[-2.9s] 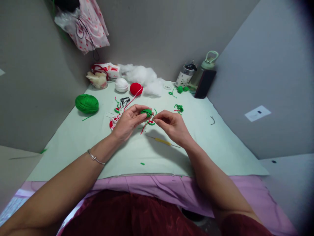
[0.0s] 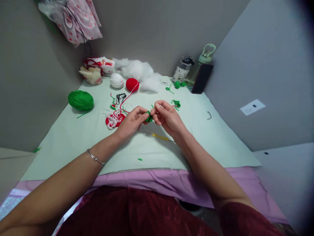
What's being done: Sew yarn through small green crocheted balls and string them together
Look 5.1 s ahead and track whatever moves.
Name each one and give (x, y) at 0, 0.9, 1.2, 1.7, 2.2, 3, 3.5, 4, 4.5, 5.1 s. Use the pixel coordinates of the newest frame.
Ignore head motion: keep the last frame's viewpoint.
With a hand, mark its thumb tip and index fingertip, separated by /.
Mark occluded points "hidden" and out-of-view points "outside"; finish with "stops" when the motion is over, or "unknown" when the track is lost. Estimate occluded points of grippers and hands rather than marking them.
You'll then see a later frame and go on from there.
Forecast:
small green crocheted ball: (149, 117) (147, 112) (145, 112) (146, 114) (146, 121) (151, 129) (149, 117) (148, 118) (149, 119) (149, 121)
sewing needle: (153, 107) (152, 110) (150, 112) (150, 115) hidden hidden hidden (160, 109) (159, 107) (157, 108)
left hand: (151, 113)/(150, 115) (149, 115)/(148, 109) (148, 114)/(147, 108) (148, 118)/(148, 112) (147, 124)/(151, 121) (154, 125)/(152, 126) (150, 113)/(149, 115) (150, 114)/(148, 116) (152, 113)/(148, 117) (152, 114)/(146, 119)
right hand: (155, 104)/(157, 108) (154, 110)/(152, 112) (154, 113)/(150, 115) (154, 116)/(151, 118) (155, 120)/(152, 125) (155, 127)/(155, 129) (163, 102)/(158, 112) (159, 109)/(160, 111) (156, 110)/(160, 115) (151, 114)/(156, 118)

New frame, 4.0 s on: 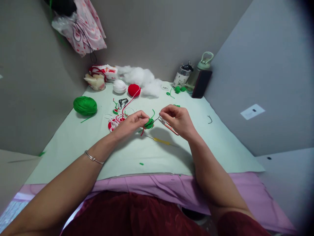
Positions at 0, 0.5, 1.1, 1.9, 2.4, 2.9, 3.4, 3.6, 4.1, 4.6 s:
small green crocheted ball: (149, 123) (150, 124) (150, 126) (147, 116) (149, 122) (146, 121) (147, 122) (150, 118) (149, 125) (150, 125)
left hand: (150, 119)/(149, 121) (152, 118)/(149, 122) (153, 119)/(147, 124) (148, 116)/(144, 112) (149, 117)/(147, 118) (148, 115)/(144, 119) (146, 118)/(144, 121) (146, 120)/(146, 117) (148, 129)/(147, 126) (150, 130)/(148, 126)
right hand: (159, 114)/(161, 116) (157, 115)/(160, 120) (152, 119)/(156, 123) (155, 112)/(155, 115) (153, 117)/(150, 116) (150, 125)/(144, 117) (149, 126)/(145, 120) (150, 123)/(147, 115) (150, 129)/(149, 125) (148, 130)/(149, 125)

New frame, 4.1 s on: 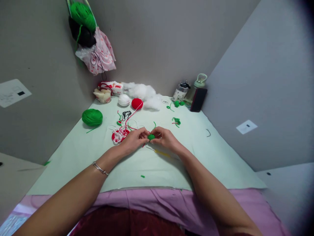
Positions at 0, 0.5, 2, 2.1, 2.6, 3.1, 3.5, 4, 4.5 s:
small green crocheted ball: (151, 137) (151, 137) (152, 135) (153, 137) (154, 133) (153, 133) (148, 128) (145, 125) (148, 126)
red thread snips: (170, 140) (170, 140) (170, 140) (170, 140) (170, 140) (170, 140) (170, 140) (170, 134) (163, 126)
left hand: (150, 141)/(149, 138) (151, 142)/(150, 138) (154, 135)/(151, 133) (155, 137)/(152, 135) (154, 130)/(154, 130) (154, 132)/(154, 131) (147, 125)/(149, 125) (142, 121)/(147, 125) (147, 127)/(148, 122)
right hand: (152, 141)/(150, 136) (150, 142)/(151, 137) (156, 130)/(158, 137) (154, 132)/(157, 138) (154, 130)/(158, 136) (156, 129)/(159, 135) (165, 124)/(167, 129) (171, 131)/(172, 137) (162, 125)/(161, 132)

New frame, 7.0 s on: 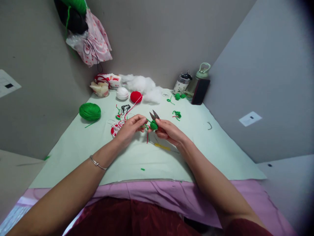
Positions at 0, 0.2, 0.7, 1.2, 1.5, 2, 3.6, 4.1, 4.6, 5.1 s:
small green crocheted ball: (154, 125) (153, 127) (149, 122) (143, 119) (141, 130) (142, 136) stops
red thread snips: (157, 119) (157, 121) (159, 120) (169, 121) (169, 124) (172, 124) stops
long black yarn strand: (126, 109) (126, 109) (126, 109) (126, 109) (126, 109) (126, 109) hidden (126, 106) (152, 109) (159, 106)
sewing needle: (157, 140) (157, 140) (157, 140) (157, 140) (157, 140) hidden (159, 119) (161, 118) hidden hidden
left hand: (149, 119)/(148, 122) (154, 129)/(154, 124) (150, 123)/(146, 121) (141, 114)/(144, 119) (146, 124)/(138, 132) (139, 120)/(138, 122) unknown
right hand: (154, 119)/(153, 129) (152, 121)/(155, 128) (151, 126)/(155, 129) (167, 122)/(168, 123) (165, 122)/(164, 125) (159, 137)/(157, 141) (160, 118)/(161, 117) (161, 116)/(161, 116) (158, 117)/(158, 119) (175, 107)/(174, 109)

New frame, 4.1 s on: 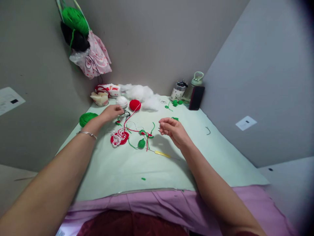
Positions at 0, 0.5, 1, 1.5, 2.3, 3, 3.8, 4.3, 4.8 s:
long black yarn strand: (126, 115) (150, 118) (158, 114) (162, 122) (159, 117) (160, 127) (157, 135) (146, 113) (136, 104)
left hand: (128, 111)/(123, 111) (149, 113)/(148, 115) (117, 99)/(116, 103) (105, 100)/(105, 101) (138, 112)/(136, 114) (153, 122)/(152, 119) (163, 128)/(167, 119) (126, 110)/(124, 117) unknown
right hand: (160, 124)/(160, 123) (157, 126)/(157, 127) (173, 115)/(172, 117) (176, 113)/(176, 114) (177, 112)/(176, 113) (169, 118)/(168, 119) (169, 119)/(169, 122) (188, 110)/(189, 111) (181, 113)/(182, 115)

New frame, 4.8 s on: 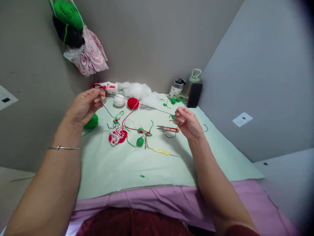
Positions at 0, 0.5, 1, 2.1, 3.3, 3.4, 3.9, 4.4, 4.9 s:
long black yarn strand: (132, 101) (136, 125) (114, 122) stops
right hand: (178, 109)/(179, 112) (172, 113)/(172, 116) (162, 122)/(161, 125) (155, 125)/(152, 126) (155, 126)/(152, 128) stops

